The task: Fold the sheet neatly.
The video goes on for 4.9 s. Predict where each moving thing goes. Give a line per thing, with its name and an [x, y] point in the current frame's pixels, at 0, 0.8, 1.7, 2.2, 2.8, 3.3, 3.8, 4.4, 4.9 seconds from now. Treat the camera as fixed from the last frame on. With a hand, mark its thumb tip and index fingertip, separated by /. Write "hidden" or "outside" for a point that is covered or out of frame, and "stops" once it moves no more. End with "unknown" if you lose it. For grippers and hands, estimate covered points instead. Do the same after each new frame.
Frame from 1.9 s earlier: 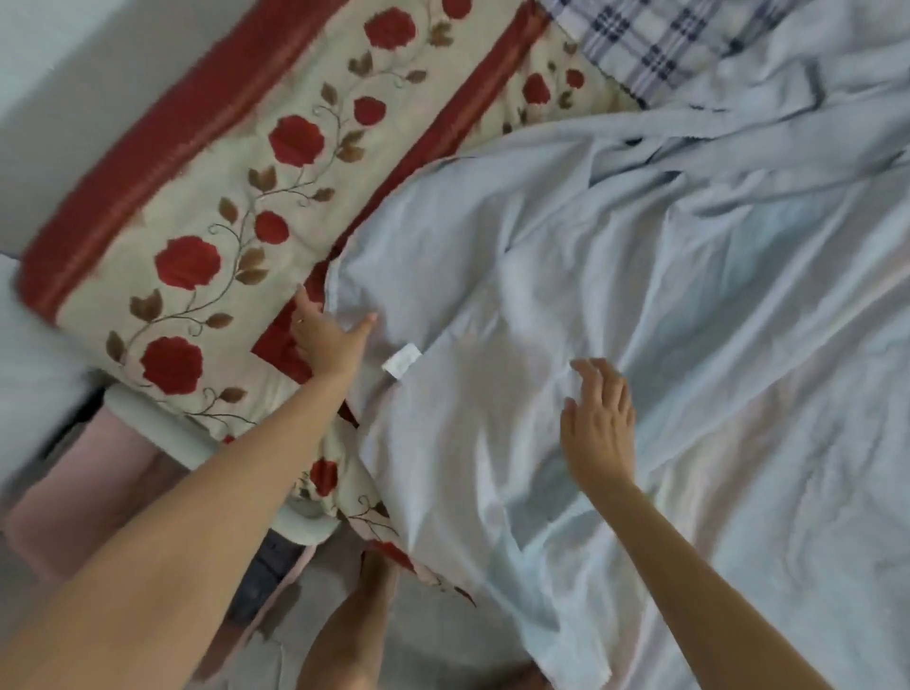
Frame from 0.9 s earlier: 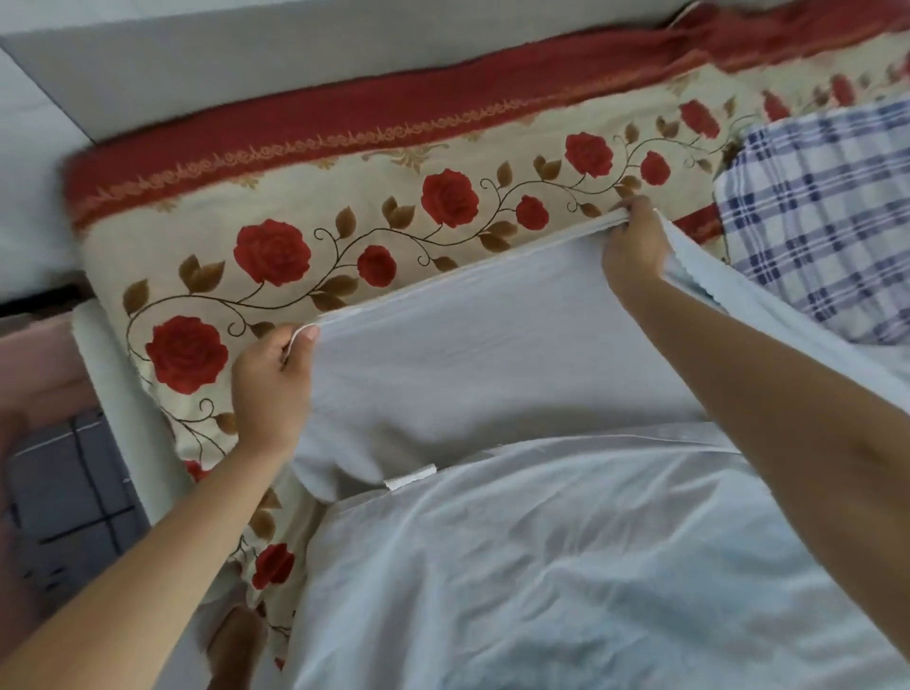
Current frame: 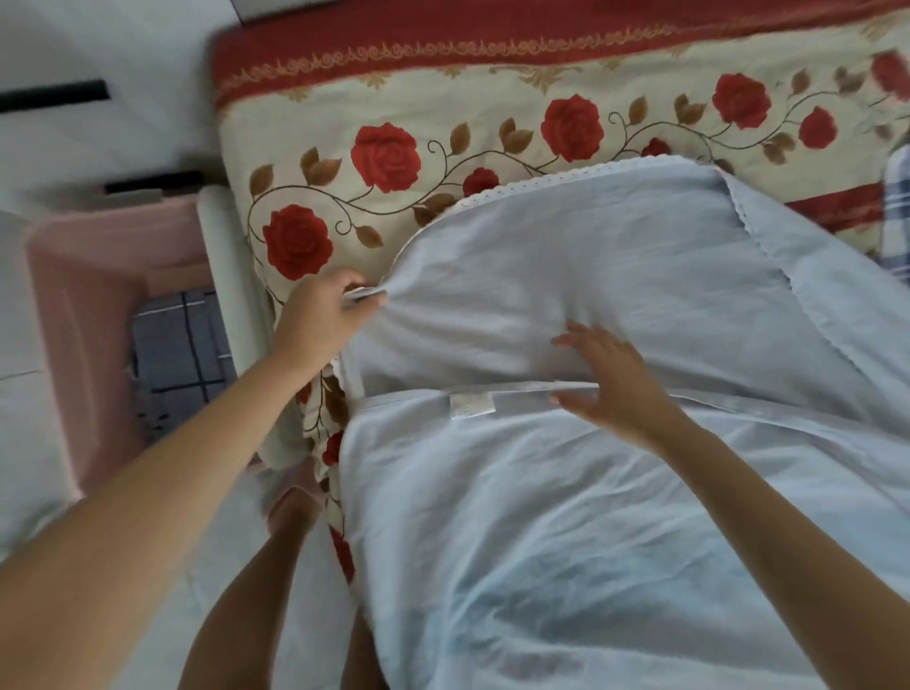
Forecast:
pale blue sheet with pastel stripes: [640, 484] [614, 526] [644, 465] [609, 407] [602, 412] [575, 432] [595, 473] [598, 521] [616, 665]
left hand: [387, 294]/[369, 302] [318, 331]/[296, 323] [370, 274]/[367, 283] [398, 267]/[375, 285] [365, 227]/[334, 221] [321, 383]/[310, 381] [334, 415]/[322, 412] [338, 477]/[335, 487] [377, 617]/[375, 605]
right hand: [547, 393]/[550, 342] [553, 374]/[550, 368] [775, 210]/[758, 175] [618, 170]/[622, 177] [598, 165]/[640, 137] [432, 535]/[443, 478] [362, 573]/[345, 566] outside outside

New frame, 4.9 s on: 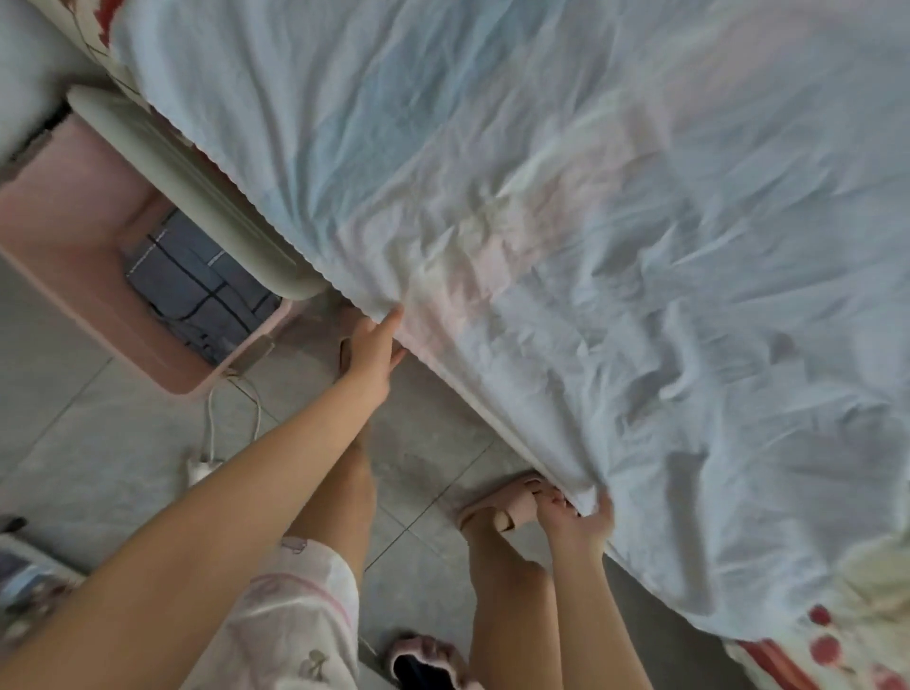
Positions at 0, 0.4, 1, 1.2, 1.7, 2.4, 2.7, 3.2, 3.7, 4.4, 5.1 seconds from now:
pale blue sheet with pastel stripes: [611, 228] [657, 314] [664, 361] [684, 382] [688, 369] [702, 376] [706, 380] [751, 363] [731, 305] [767, 318] [765, 316]
left hand: [400, 306]/[400, 308] [448, 382]/[440, 378] [599, 514]/[598, 508] [603, 526]/[609, 537] [617, 515]/[598, 502] [622, 525]/[611, 529] [649, 554]/[633, 539] [666, 553]/[606, 524] [739, 426]/[633, 391] [756, 438]/[642, 395] [761, 442]/[637, 390]
right hand: [593, 483]/[577, 485] [683, 604]/[687, 601] [740, 643]/[735, 626] [723, 667]/[734, 654] [803, 646]/[823, 634] [901, 489]/[902, 507] [837, 547]/[833, 551] outside [890, 486]/[878, 476] outside outside

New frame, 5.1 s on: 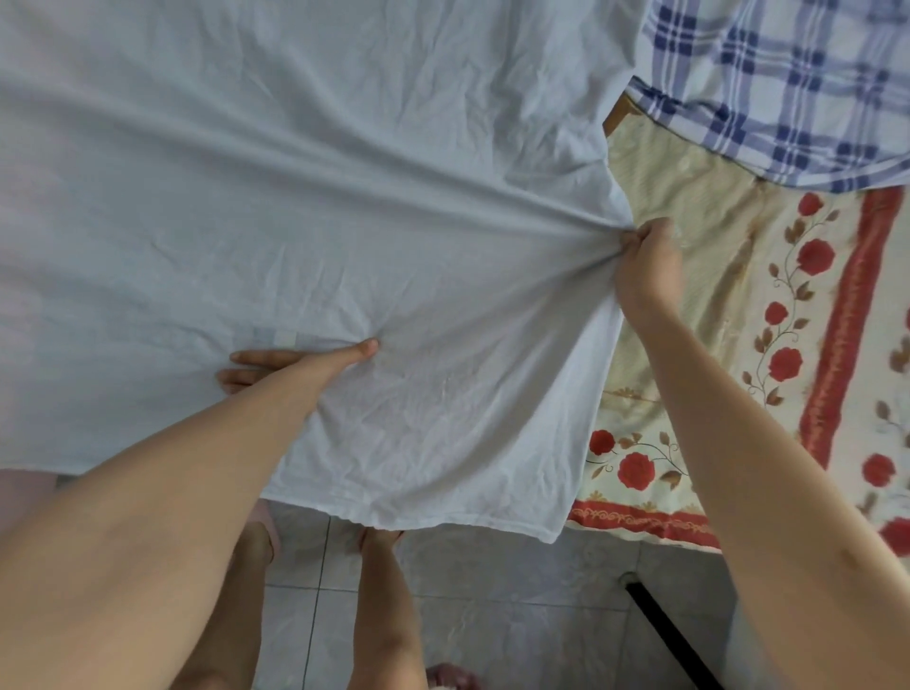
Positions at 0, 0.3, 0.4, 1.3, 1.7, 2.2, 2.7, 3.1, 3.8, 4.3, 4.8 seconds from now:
pale blue sheet with pastel stripes: [299, 206] [310, 223] [307, 225] [365, 298] [374, 305] [370, 307] [328, 207] [328, 207] outside outside outside
left hand: [380, 330]/[231, 361] [377, 332]/[231, 362] [373, 330]/[229, 361] [522, 635]/[538, 610] [366, 524]/[385, 497] [412, 418]/[398, 366] [353, 434]/[378, 418] outside outside outside outside
right hand: [638, 231]/[637, 239] [643, 253]/[641, 252] [634, 256]/[633, 269] [495, 495]/[479, 452] [555, 495]/[571, 497] [575, 506]/[586, 505] [425, 408]/[394, 370] [147, 271]/[135, 205] outside outside outside

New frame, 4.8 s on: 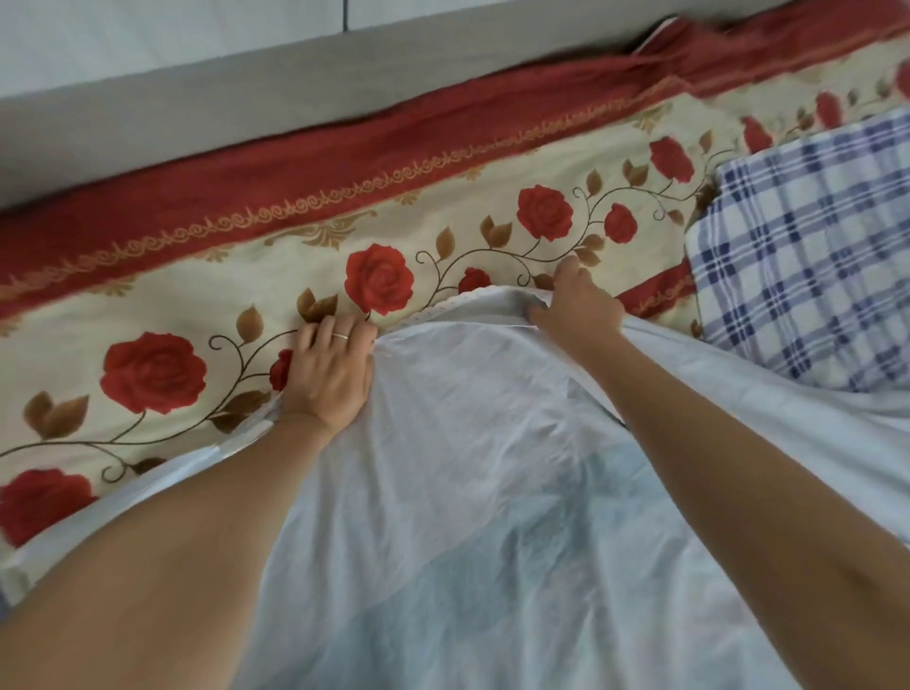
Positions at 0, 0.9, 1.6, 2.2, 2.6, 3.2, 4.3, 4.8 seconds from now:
pale blue sheet with pastel stripes: [555, 541] [566, 479] [556, 490] [543, 477] [549, 467] [540, 461] [617, 540] [617, 540]
left hand: [362, 350]/[365, 342] [359, 349]/[358, 342] [491, 317]/[473, 297] [468, 301]/[460, 294] [459, 295]/[453, 298] [458, 278]/[451, 284] [551, 542]/[509, 429] [558, 586]/[510, 441]
right hand: [528, 299]/[564, 275] [577, 239]/[613, 207] [676, 314]/[673, 324] [668, 230]/[660, 222] [641, 213]/[642, 205] [618, 217]/[636, 200] [708, 468]/[724, 428] outside/[698, 648]

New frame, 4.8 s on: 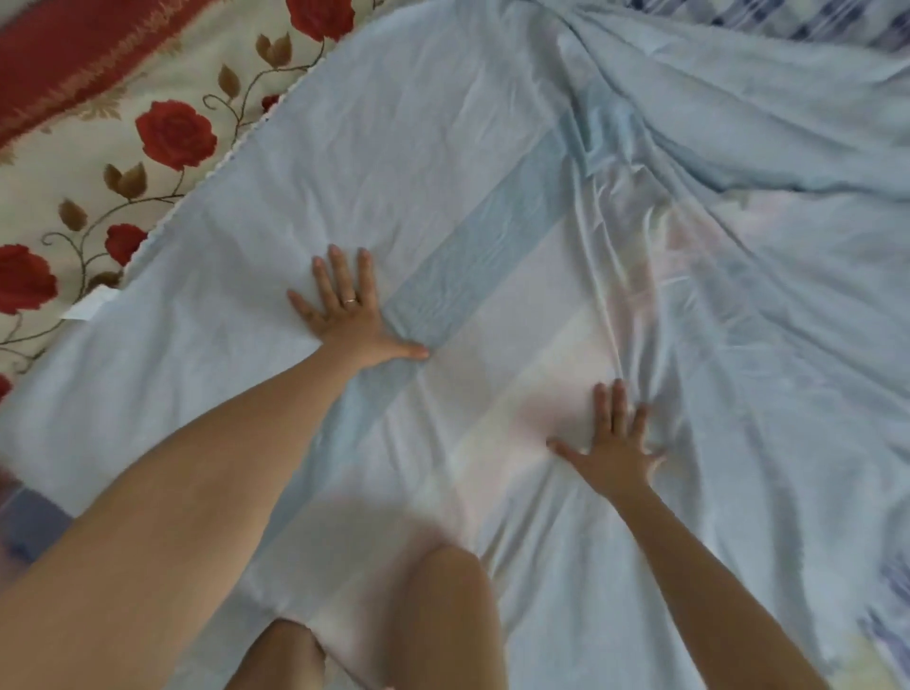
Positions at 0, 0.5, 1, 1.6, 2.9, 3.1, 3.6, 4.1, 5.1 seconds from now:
pale blue sheet with pastel stripes: [583, 341] [583, 341] [502, 359] [536, 392] [505, 408] [489, 424] [575, 385] [826, 483] [568, 548]
left hand: [434, 356]/[353, 249] [391, 352]/[343, 261] [104, 415]/[2, 380] [98, 480]/[77, 455] [211, 584]/[178, 562] [229, 578]/[185, 569] [149, 663]/[132, 595] unknown
right hand: [548, 437]/[600, 380] [386, 431]/[463, 402] [298, 512]/[394, 457] [232, 686]/outside [354, 675]/[337, 670] outside outside unknown

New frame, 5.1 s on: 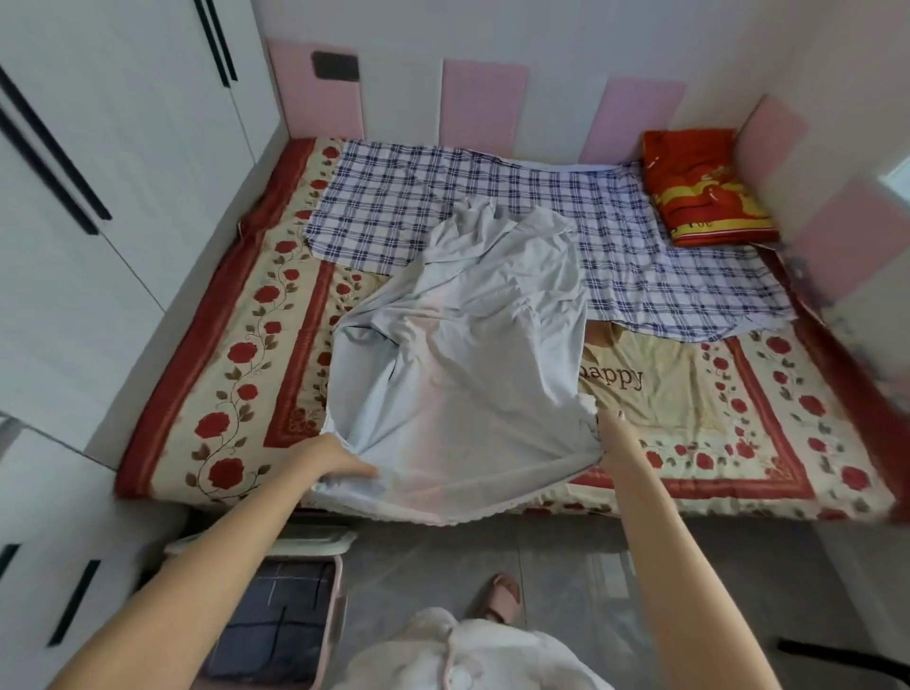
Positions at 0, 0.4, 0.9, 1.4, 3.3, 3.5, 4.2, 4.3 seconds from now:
pale blue sheet with pastel stripes: [469, 363] [473, 359] [472, 417] outside hidden [552, 238] outside outside
left hand: [378, 473]/[342, 479] [366, 461]/[378, 455] [379, 586]/[365, 588] outside unknown
right hand: [594, 418]/[583, 421] [589, 402]/[596, 415] [587, 616]/[606, 627] outside unknown

